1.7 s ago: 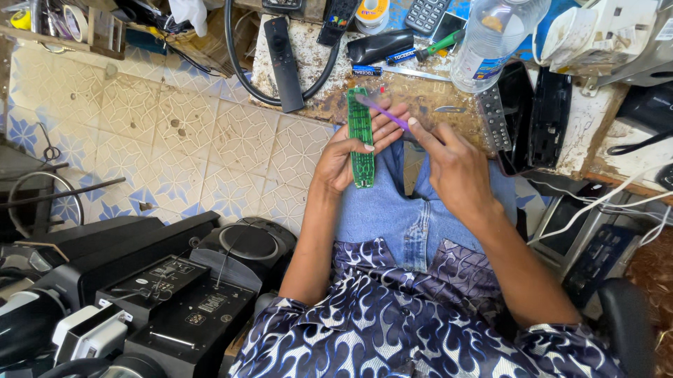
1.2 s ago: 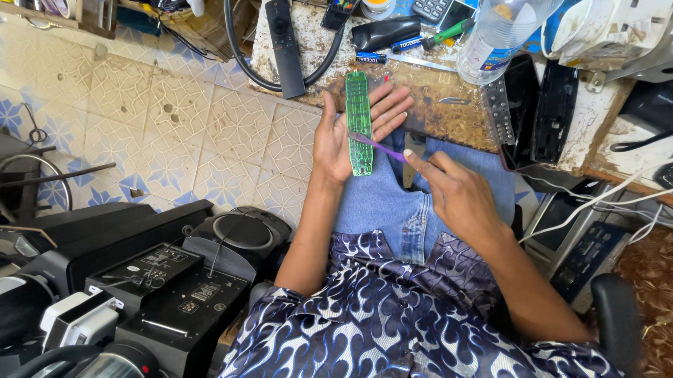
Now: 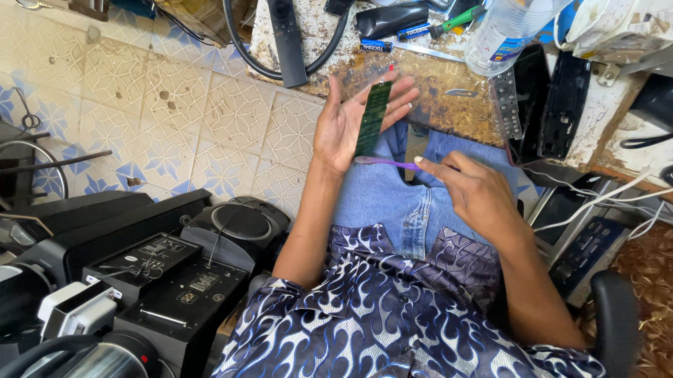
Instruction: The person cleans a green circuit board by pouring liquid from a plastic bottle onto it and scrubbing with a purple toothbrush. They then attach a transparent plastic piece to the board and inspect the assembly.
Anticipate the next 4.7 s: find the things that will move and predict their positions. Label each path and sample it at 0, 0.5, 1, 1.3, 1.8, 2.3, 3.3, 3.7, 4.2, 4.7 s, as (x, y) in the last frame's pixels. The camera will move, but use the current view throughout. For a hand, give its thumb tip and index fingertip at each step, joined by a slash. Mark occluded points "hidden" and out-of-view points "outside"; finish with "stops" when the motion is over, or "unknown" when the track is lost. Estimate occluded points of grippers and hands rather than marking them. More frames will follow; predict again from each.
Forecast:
green circuit board: (372, 120) (359, 122) (359, 116) (359, 116) (363, 120) (365, 118) (375, 119) stops
purple toothbrush: (405, 165) (409, 150) (415, 164) (418, 152) (406, 150) (395, 146) (396, 120) (401, 115) (402, 111) (396, 123)
left hand: (330, 77)/(397, 73) (330, 79)/(392, 72) (333, 74)/(392, 69) (331, 73)/(392, 69) (334, 79)/(386, 61) (337, 77)/(386, 58) (391, 108)/(389, 61) (391, 107)/(387, 59) (398, 110)/(389, 60) (397, 110)/(389, 61)
right hand: (447, 176)/(418, 163) (443, 169)/(422, 146) (448, 175)/(428, 158) (455, 166)/(434, 148) (439, 171)/(419, 144) (416, 172)/(408, 143) (410, 144)/(399, 120) (413, 140)/(406, 113) (414, 135)/(403, 108) (408, 146)/(398, 123)

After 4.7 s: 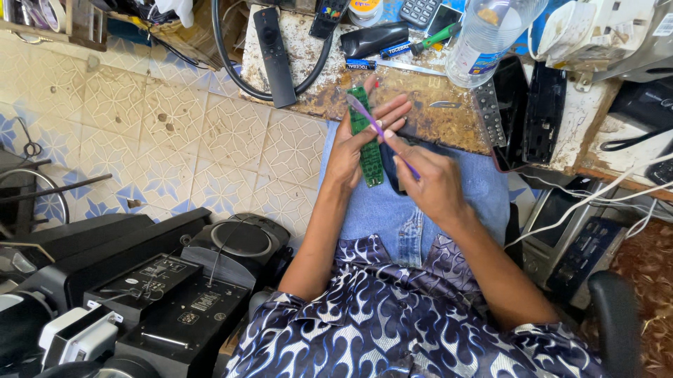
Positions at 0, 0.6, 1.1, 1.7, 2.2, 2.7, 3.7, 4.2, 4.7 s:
green circuit board: (367, 135) (365, 136) (366, 136) (367, 137) (366, 137) (366, 137) (364, 136) (367, 136) (379, 148)
purple toothbrush: (384, 136) (385, 140) (393, 128) (397, 131) (395, 134) (396, 133) (400, 132) (407, 138) (407, 144)
left hand: (384, 125)/(374, 79) (384, 125)/(373, 77) (383, 124)/(373, 78) (384, 126)/(375, 80) (385, 126)/(377, 81) (385, 125)/(378, 80) (384, 127)/(379, 82) (386, 127)/(376, 77) (401, 142)/(398, 89)
right hand: (397, 158)/(386, 137) (397, 159)/(383, 141) (404, 152)/(391, 128) (406, 154)/(392, 129) (406, 158)/(395, 133) (406, 156)/(393, 132) (411, 154)/(398, 129) (424, 160)/(409, 135) (421, 164)/(411, 139)

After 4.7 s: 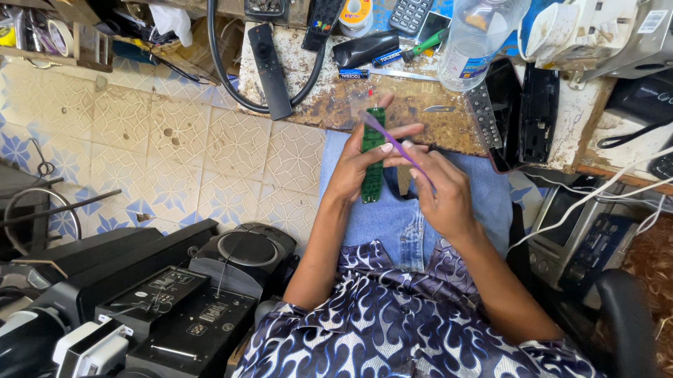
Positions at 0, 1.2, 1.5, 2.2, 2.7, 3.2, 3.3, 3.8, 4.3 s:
green circuit board: (372, 154) (377, 175) (380, 175) (377, 173) (375, 173) (377, 175) (378, 175) (371, 165) (365, 160)
purple toothbrush: (400, 149) (437, 137) (444, 138) (428, 147) (444, 141) (446, 143) (440, 146) (424, 150) (424, 151)
left hand: (393, 147)/(389, 95) (401, 169)/(415, 120) (405, 171)/(419, 122) (401, 168)/(413, 119) (399, 167)/(411, 117) (402, 170)/(416, 119) (401, 167)/(416, 120) (339, 125)/(402, 105) (343, 122)/(391, 99)
right hand: (415, 168)/(402, 144) (464, 144)/(455, 137) (467, 144)/(458, 134) (452, 153)/(441, 145) (467, 147)/(459, 138) (468, 146)/(459, 138) (464, 150)/(453, 142) (446, 154)/(435, 150) (447, 155)/(435, 148)

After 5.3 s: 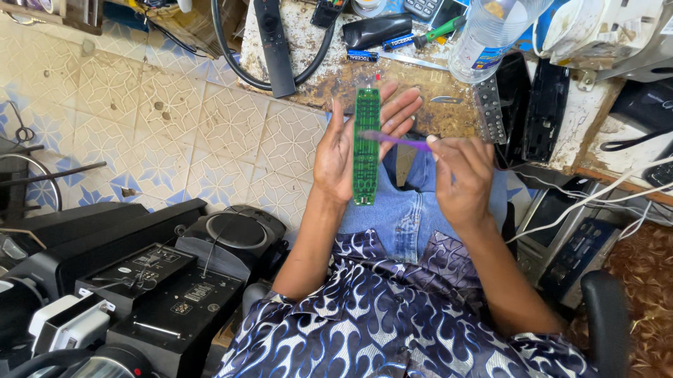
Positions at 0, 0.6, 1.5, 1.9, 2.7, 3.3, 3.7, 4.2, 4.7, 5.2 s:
green circuit board: (366, 146) (360, 138) (358, 133) (359, 131) (361, 133) (361, 132) (360, 130) (352, 129) (366, 136) (380, 148)
purple toothbrush: (416, 145) (403, 168) (416, 176) (420, 172) (406, 184) (412, 177) (405, 183) (405, 185) (415, 171) (426, 147)
left hand: (334, 100)/(396, 82) (351, 102)/(384, 74) (345, 94)/(378, 69) (344, 91)/(379, 68) (348, 94)/(383, 71) (346, 92)/(382, 68) (344, 91)/(381, 67) (335, 91)/(368, 63) (350, 97)/(385, 69) (342, 100)/(412, 83)
right hand: (439, 150)/(426, 142) (420, 169)/(414, 162) (432, 179)/(427, 172) (438, 176)/(431, 167) (422, 184)/(412, 177) (430, 179)/(422, 173) (422, 181)/(413, 176) (426, 182)/(415, 178) (431, 172)/(423, 165) (442, 150)/(434, 143)

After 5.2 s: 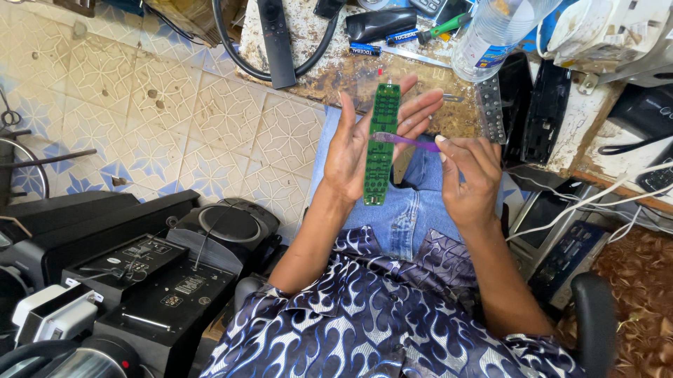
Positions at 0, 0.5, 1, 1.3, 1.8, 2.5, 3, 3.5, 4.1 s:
green circuit board: (382, 144) (383, 149) (385, 151) (386, 152) (394, 156) (394, 159) (389, 149) (373, 138) (365, 132)
purple toothbrush: (427, 145) (436, 132) (441, 122) (463, 112) (443, 148) (483, 125) (441, 136) (413, 171) (408, 190)
left hand: (345, 94)/(416, 79) (369, 106)/(419, 87) (396, 169)/(416, 87) (391, 172)/(418, 94) (398, 177)/(427, 97) (398, 181)/(434, 106) (375, 101)/(422, 89) (362, 96)/(399, 76) (348, 94)/(383, 70)
right hand: (444, 149)/(436, 141) (452, 137)/(446, 128) (461, 128)/(452, 119) (478, 122)/(473, 110) (456, 152)/(449, 142) (491, 135)/(492, 121) (458, 144)/(452, 134) (431, 174)/(420, 165) (423, 191)/(416, 185)

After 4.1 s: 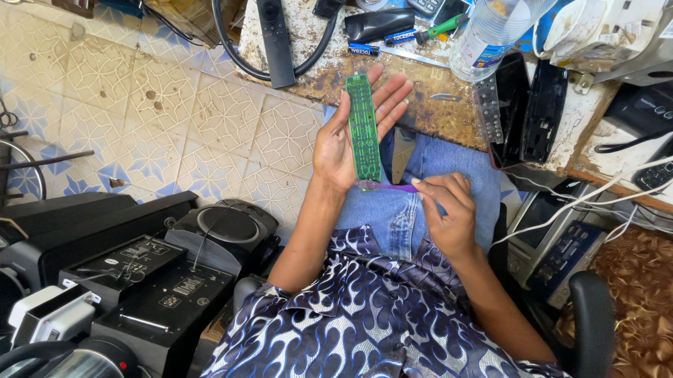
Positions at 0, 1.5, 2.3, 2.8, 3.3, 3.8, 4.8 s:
green circuit board: (363, 131) (356, 133) (356, 133) (372, 149) (406, 125) hidden hidden
purple toothbrush: (406, 188) (405, 176) (395, 92) (403, 82) stops
transparent plastic strip with metal dots: (489, 109) (489, 109) (489, 109) (489, 109) (489, 109) (492, 103) (532, 137)
left hand: (347, 93)/(381, 70) (334, 96)/(371, 60) (336, 98)/(362, 68) (354, 103)/(387, 87) (439, 98)/(435, 70) (517, 51)/outside (490, 65)/(479, 2)
right hand: (420, 190)/(414, 184) (415, 179)/(408, 171) (406, 103)/(406, 96) (494, 113)/(504, 100) (479, 151)/(502, 127) (499, 126)/(503, 128) (586, 130)/(610, 127)

